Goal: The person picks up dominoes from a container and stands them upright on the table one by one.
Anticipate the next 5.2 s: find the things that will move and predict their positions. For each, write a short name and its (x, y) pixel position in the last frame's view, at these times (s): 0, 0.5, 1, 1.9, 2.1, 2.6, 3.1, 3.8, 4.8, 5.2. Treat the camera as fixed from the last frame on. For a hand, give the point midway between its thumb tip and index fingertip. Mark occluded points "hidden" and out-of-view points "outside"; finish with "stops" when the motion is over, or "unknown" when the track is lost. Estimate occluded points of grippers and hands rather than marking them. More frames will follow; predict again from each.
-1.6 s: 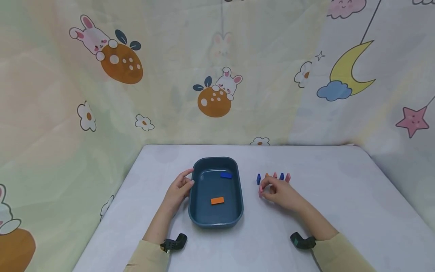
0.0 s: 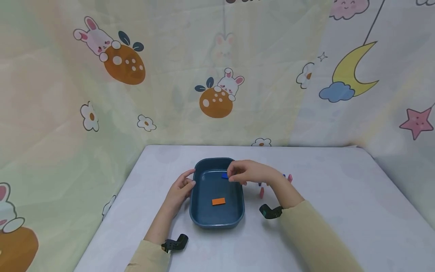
orange domino: (218, 201) (218, 202) (213, 184) (210, 183) (210, 181) (213, 172) (238, 168) (271, 186) (271, 192) (270, 192)
right hand: (230, 180) (208, 196) (206, 181) (210, 184) (210, 183) (212, 173) (238, 168) (274, 188) (274, 192) (270, 183)

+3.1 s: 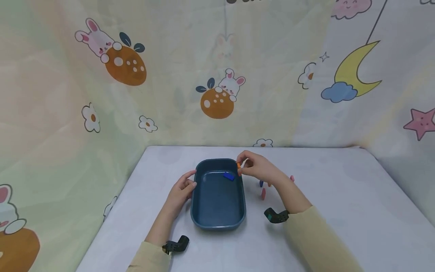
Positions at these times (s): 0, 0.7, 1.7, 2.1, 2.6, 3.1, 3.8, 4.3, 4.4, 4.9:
orange domino: (239, 168) (272, 187) (272, 193) stops
blue domino: (229, 176) (229, 176) (229, 176) (229, 176) (229, 176) (222, 180) (213, 184) (212, 185) (211, 184) (220, 166)
right hand: (239, 169) (276, 189) (275, 193) (271, 184) (230, 174) (212, 178) (214, 185) (213, 186) (213, 184) (223, 168)

